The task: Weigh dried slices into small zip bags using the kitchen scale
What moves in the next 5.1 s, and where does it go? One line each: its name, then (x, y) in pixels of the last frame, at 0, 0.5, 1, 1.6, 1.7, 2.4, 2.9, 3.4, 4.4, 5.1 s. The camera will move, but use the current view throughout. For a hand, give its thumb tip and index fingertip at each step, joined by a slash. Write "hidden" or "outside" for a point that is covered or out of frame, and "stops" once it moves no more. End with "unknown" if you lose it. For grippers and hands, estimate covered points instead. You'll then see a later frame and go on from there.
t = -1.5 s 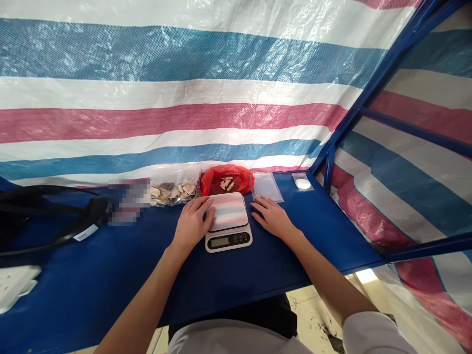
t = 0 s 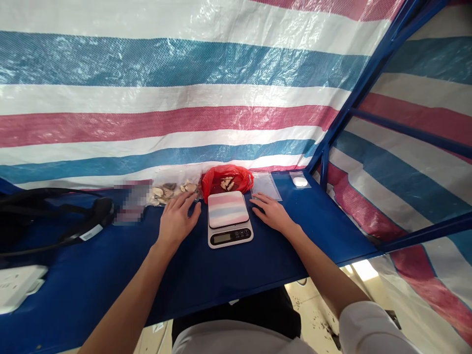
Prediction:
clear zip bag for dried slices: (185, 186) (185, 186) (186, 185) (184, 180) (187, 177) (221, 197) (222, 202) (220, 199) (215, 197) (215, 198)
left hand: (198, 203)/(199, 194) (192, 195)/(198, 184) (196, 190)/(198, 186) (190, 180)/(190, 176) (191, 178)/(189, 174) (208, 195)/(208, 189) (207, 198)/(207, 194) (201, 196)/(198, 191) (224, 180)/(223, 187) (223, 184)/(219, 190)
right hand: (254, 208)/(249, 201) (251, 206)/(246, 202) (251, 206)/(246, 202) (252, 203)/(245, 199) (251, 202)/(244, 198) (237, 190)/(234, 183) (238, 190)/(237, 186) (236, 193)/(237, 192) (222, 184)/(222, 186) (223, 185)/(224, 189)

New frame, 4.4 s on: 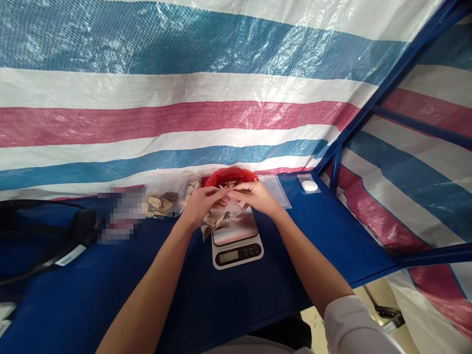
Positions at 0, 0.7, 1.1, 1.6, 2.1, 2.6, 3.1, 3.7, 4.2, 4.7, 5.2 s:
clear zip bag for dried slices: (221, 210) (221, 211) (221, 207) (222, 209) (221, 210) (222, 209) (219, 210) (222, 203) (219, 185) (220, 178) (222, 172)
left hand: (231, 190)/(229, 197) (229, 194)/(224, 201) (225, 192)/(220, 201) (222, 196)/(216, 201) (219, 202)/(218, 191) (227, 206)/(227, 191) (226, 203)/(227, 192) (222, 210)/(211, 213) (214, 192)/(203, 191) (218, 178)/(209, 175) (216, 161)/(212, 162)
right hand: (229, 195)/(227, 195) (229, 195)/(230, 199) (232, 191)/(232, 195) (233, 198)/(232, 201) (233, 196)/(231, 200) (226, 194)/(225, 196) (219, 194)/(220, 197) (230, 188)/(228, 188) (240, 177)/(237, 178) (240, 171)/(237, 171) (242, 171)/(237, 172)

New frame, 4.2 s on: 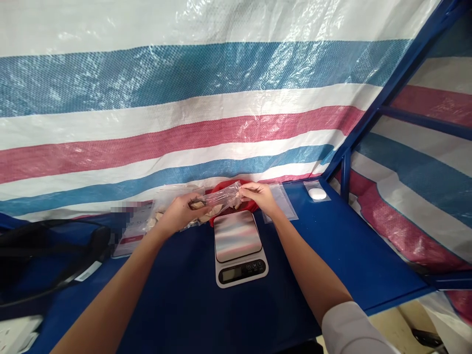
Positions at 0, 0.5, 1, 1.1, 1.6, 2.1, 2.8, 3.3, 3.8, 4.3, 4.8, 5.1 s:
clear zip bag for dried slices: (221, 201) (221, 193) (224, 186) (225, 185) (230, 181) (231, 186) (230, 184) (232, 181) (235, 181) (231, 180) (222, 178) (223, 191)
left hand: (215, 208)/(206, 206) (219, 193)/(211, 190) (217, 176)/(214, 177) (216, 174)/(215, 176) (227, 169)/(223, 174) (223, 181)/(220, 183) (222, 178)/(217, 183) (227, 169)/(223, 175) (228, 171)/(224, 176) (224, 172)/(221, 178) (210, 170)/(208, 176) (215, 183)/(214, 184)
right hand: (240, 191)/(238, 192) (241, 184)/(240, 184) (244, 184)/(240, 184) (244, 184)/(240, 185) (250, 182)/(248, 183) (250, 183)/(248, 186) (250, 184)/(248, 186) (249, 185)/(247, 187) (252, 183)/(251, 185) (246, 187)/(244, 189) (245, 182)/(242, 183) (244, 181)/(241, 181)

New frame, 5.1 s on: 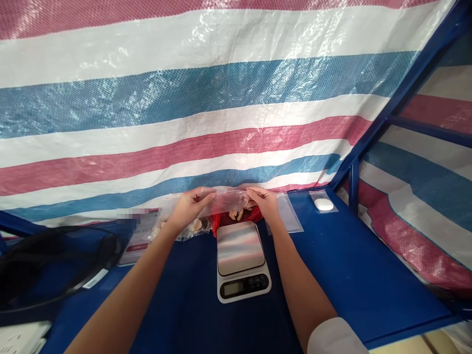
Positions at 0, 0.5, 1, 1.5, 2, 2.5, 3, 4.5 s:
clear zip bag for dried slices: (226, 202) (233, 217) (230, 230) (225, 247) (233, 250) (235, 248) (236, 248) (283, 209)
left hand: (219, 194)/(218, 195) (217, 212)/(220, 211) (214, 227)/(217, 225) (220, 224)/(222, 223) (229, 222)/(230, 217) (227, 222)/(228, 219) (230, 224)/(230, 222) (288, 238)/(286, 231)
right hand: (247, 191)/(245, 191) (254, 210)/(254, 204) (250, 220)/(251, 215) (248, 223)/(246, 217) (242, 220)/(241, 212) (240, 220)/(240, 219) (236, 224)/(236, 220) (284, 189)/(283, 190)

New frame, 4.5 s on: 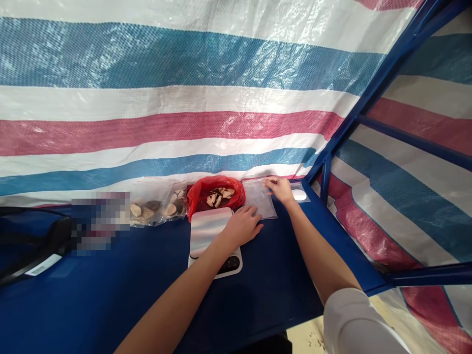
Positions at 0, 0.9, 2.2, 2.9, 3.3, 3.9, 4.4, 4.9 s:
left hand: (262, 225)/(261, 220) (260, 226)/(258, 219) (186, 236)/(189, 223) (188, 239)/(188, 222) (188, 239)/(188, 222) (169, 221)/(173, 208) (156, 220)/(165, 204) (154, 215)/(163, 206)
right hand: (262, 180)/(262, 181) (254, 200)/(248, 194) (245, 231)/(243, 219) (246, 233)/(243, 219) (245, 233)/(243, 219) (244, 228)/(239, 218) (243, 226)/(239, 218) unknown

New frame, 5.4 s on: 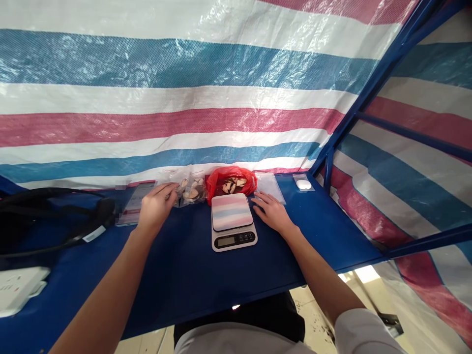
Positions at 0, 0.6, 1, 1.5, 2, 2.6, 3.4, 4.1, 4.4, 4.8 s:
clear zip bag of dried slices: (170, 185) (218, 189) (227, 198) (227, 202) (226, 201) (221, 203) (226, 203) (226, 201) (228, 201) (224, 202)
left hand: (174, 189)/(180, 186) (206, 194)/(204, 191) (212, 202)/(211, 197) (211, 204)/(210, 202) (216, 198)/(215, 193) (228, 187)/(226, 197) (232, 192)/(230, 199) (231, 188)/(226, 196) (224, 194)/(220, 197) (218, 195)/(214, 196)
right hand: (256, 206)/(250, 201) (240, 200)/(233, 192) (242, 197)/(240, 188) (242, 197)/(242, 194) (238, 193)/(238, 191) (228, 197)/(226, 193) (233, 195)/(232, 197) (235, 193)/(233, 193) stops

